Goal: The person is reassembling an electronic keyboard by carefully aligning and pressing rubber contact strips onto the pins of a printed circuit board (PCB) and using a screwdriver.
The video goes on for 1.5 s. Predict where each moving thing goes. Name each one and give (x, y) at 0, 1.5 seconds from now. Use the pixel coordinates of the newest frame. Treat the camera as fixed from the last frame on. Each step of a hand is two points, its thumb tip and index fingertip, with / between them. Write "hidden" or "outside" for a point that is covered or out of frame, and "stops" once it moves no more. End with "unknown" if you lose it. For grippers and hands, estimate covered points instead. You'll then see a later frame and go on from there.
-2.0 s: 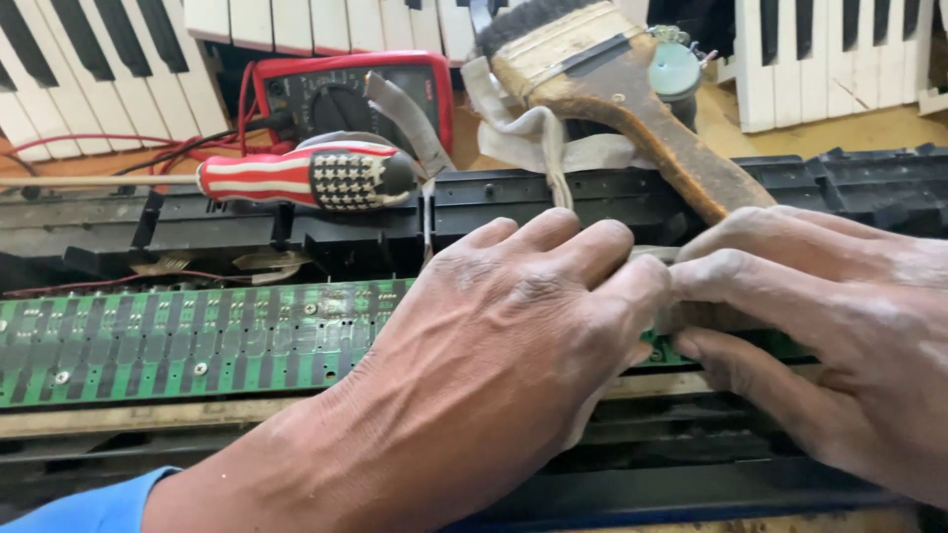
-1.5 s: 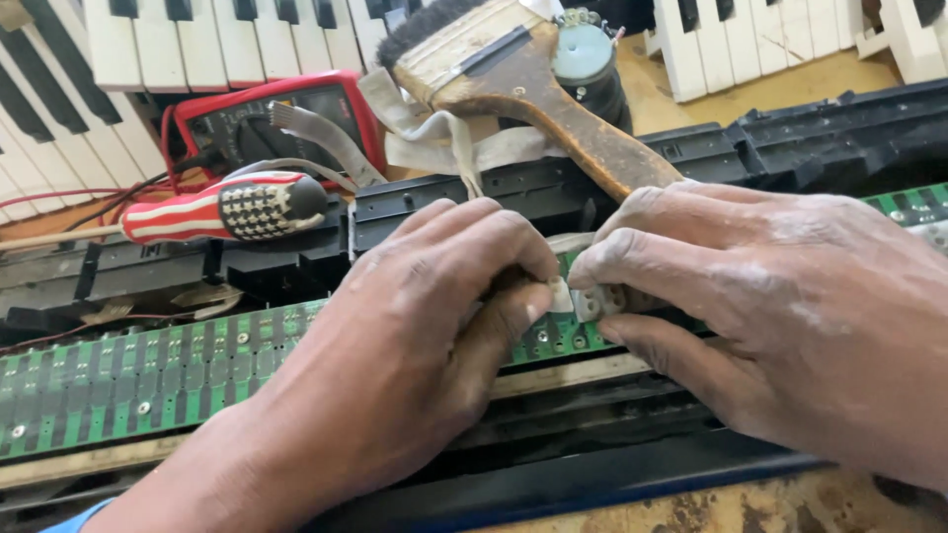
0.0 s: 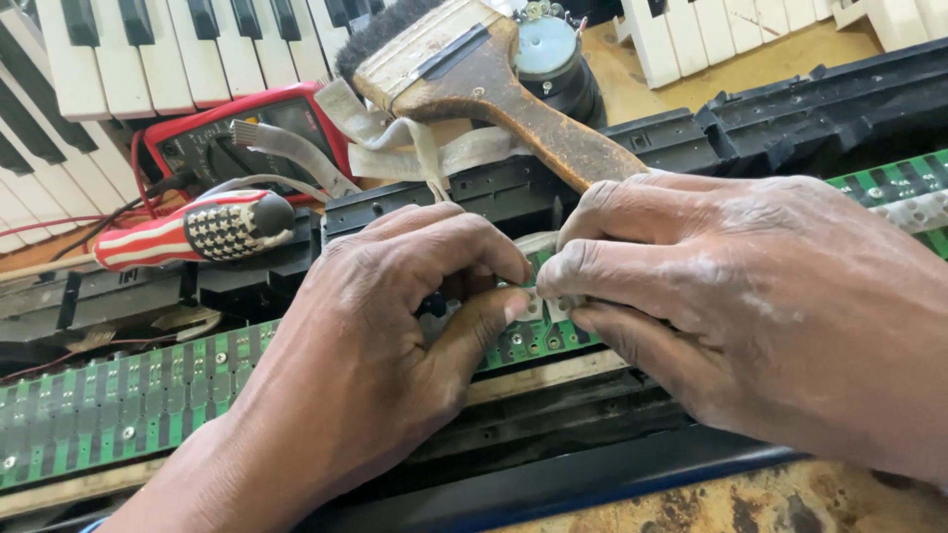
right hand: (573, 302)/(543, 309) (562, 326)/(541, 272)

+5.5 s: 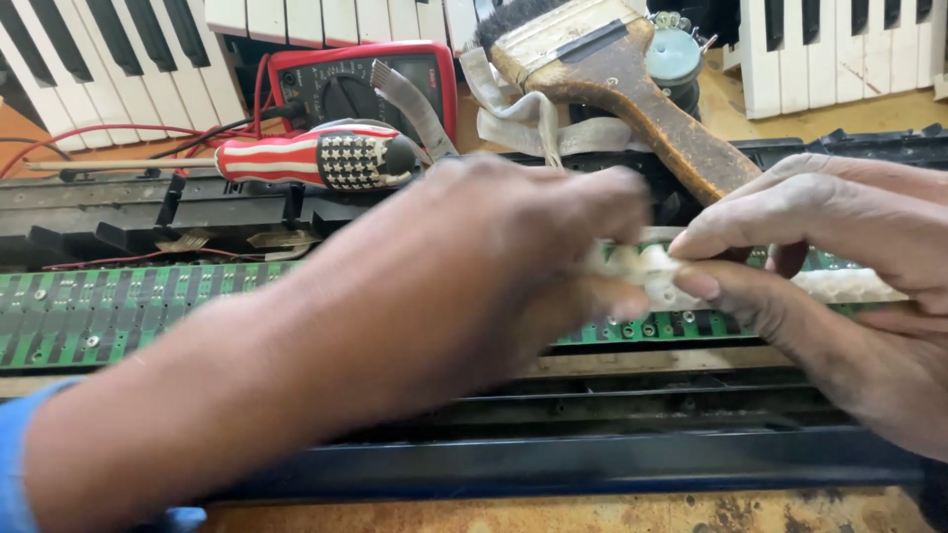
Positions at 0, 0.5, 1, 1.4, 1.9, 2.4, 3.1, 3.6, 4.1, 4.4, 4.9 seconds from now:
translucent white rubber contact strip: (630, 266) (597, 226) (606, 250) (607, 261) (602, 259) (602, 261) (628, 298) (622, 300) (602, 276) (595, 296) (604, 298)
left hand: (637, 301)/(605, 273) (662, 291)/(657, 253) (620, 296)/(605, 261) (609, 290)/(605, 268) (618, 296)/(593, 271) (625, 299)/(593, 275) (621, 276)/(592, 275) (620, 292)/(584, 269) (608, 285)/(590, 270) (588, 290)/(580, 285) (597, 314)/(596, 304)

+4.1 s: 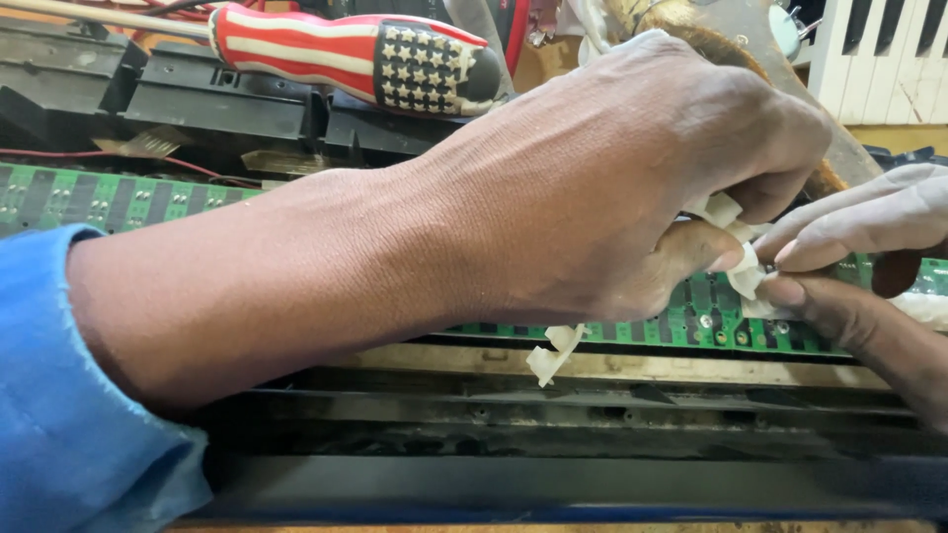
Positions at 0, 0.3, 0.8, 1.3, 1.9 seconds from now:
translucent white rubber contact strip: (729, 225) (714, 249) (708, 255) (700, 256) (707, 245)
left hand: (721, 239)/(728, 214) (698, 242)/(703, 232) (693, 274)/(697, 261) (692, 274)/(693, 260) (710, 272)/(704, 264)
right hand: (760, 285)/(770, 264) (766, 291)/(757, 261) (735, 271)/(742, 240) (731, 275)/(714, 249) (733, 256)/(766, 249)

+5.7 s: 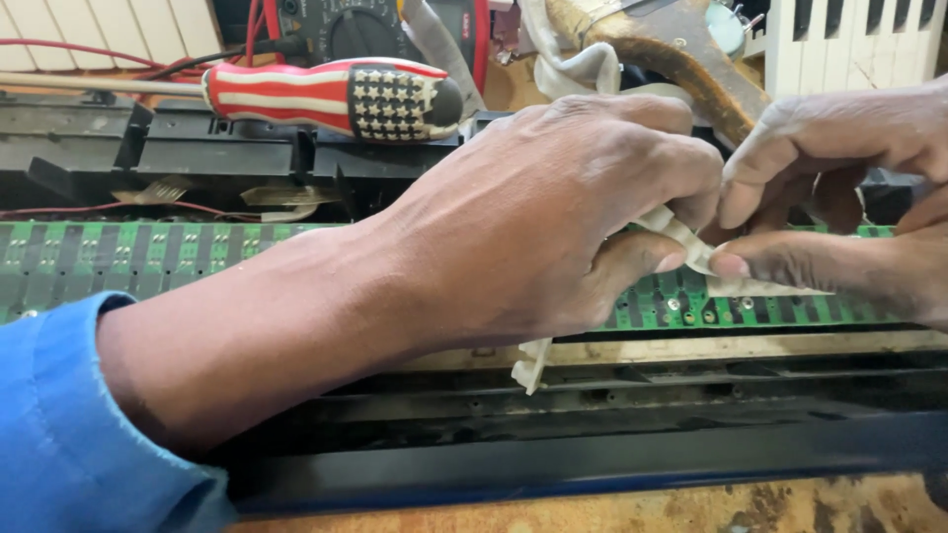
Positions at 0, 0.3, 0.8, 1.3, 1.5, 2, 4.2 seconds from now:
translucent white rubber contact strip: (671, 232) (667, 235) (668, 243) (663, 260) (679, 275) (514, 386) (631, 266)
left hand: (682, 261)/(671, 235) (670, 266)/(663, 243) (667, 273)/(671, 251) (658, 284)/(686, 282) (665, 284)/(623, 287) (658, 283)/(639, 296) (660, 305)/(643, 271)
right hand: (706, 278)/(726, 232) (709, 272)/(719, 226) (708, 284)/(719, 232) (710, 289)/(715, 237) (696, 290)/(704, 242) (682, 290)/(691, 251) (680, 321)/(665, 274)

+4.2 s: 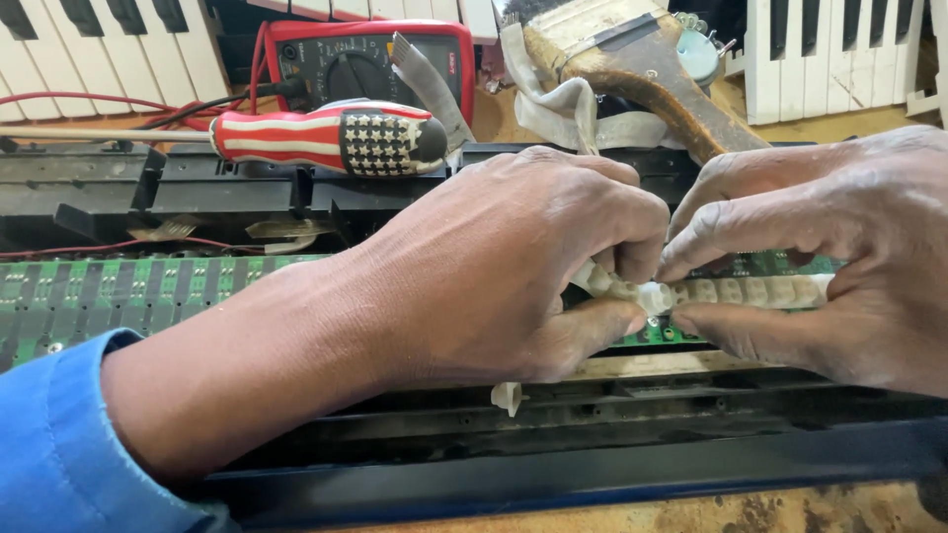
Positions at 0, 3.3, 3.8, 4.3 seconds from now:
translucent white rubber contact strip: (610, 283) (653, 272) (677, 299) (692, 299)
left hand: (639, 319)/(621, 287) (672, 286)/(689, 288) (667, 307)/(701, 299) (691, 313)/(710, 299)

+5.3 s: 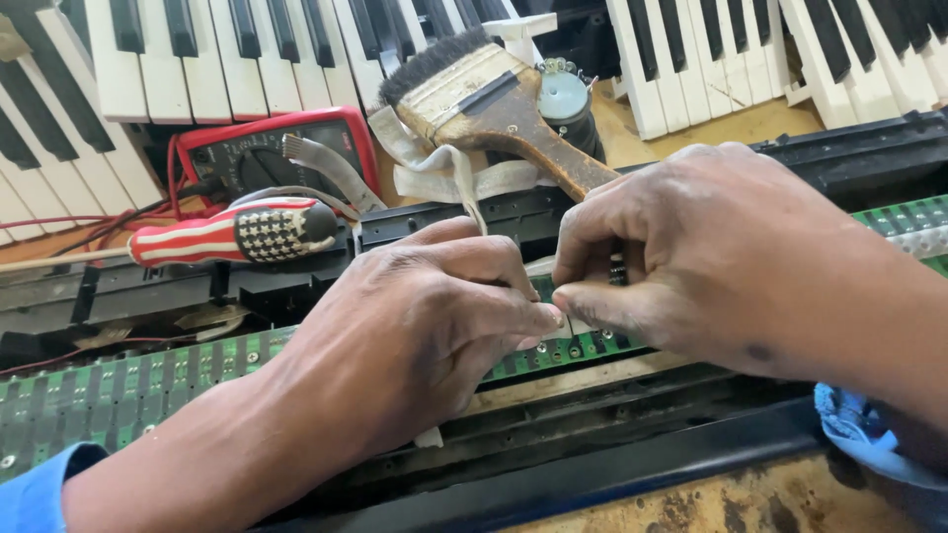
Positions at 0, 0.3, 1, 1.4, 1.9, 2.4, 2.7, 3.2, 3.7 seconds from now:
translucent white rubber contact strip: (542, 329) (549, 326) (546, 330) (551, 325) (550, 327) (548, 320) (541, 304) (541, 304) (530, 307)
left hand: (536, 319)/(566, 343) (537, 325)/(566, 332) (533, 321)/(558, 337) (525, 325)/(550, 339) (529, 324)/(550, 340) (540, 324)/(549, 328) (538, 318)/(545, 314) (526, 305)/(533, 314) (522, 313)/(522, 312)
right hand: (560, 311)/(579, 319) (552, 298)/(580, 316) (570, 292)/(591, 307) (570, 301)/(600, 300) (574, 291)/(602, 304) (572, 274)/(586, 306) (568, 318)/(553, 301) (586, 292)/(551, 249) (617, 313)/(577, 265)

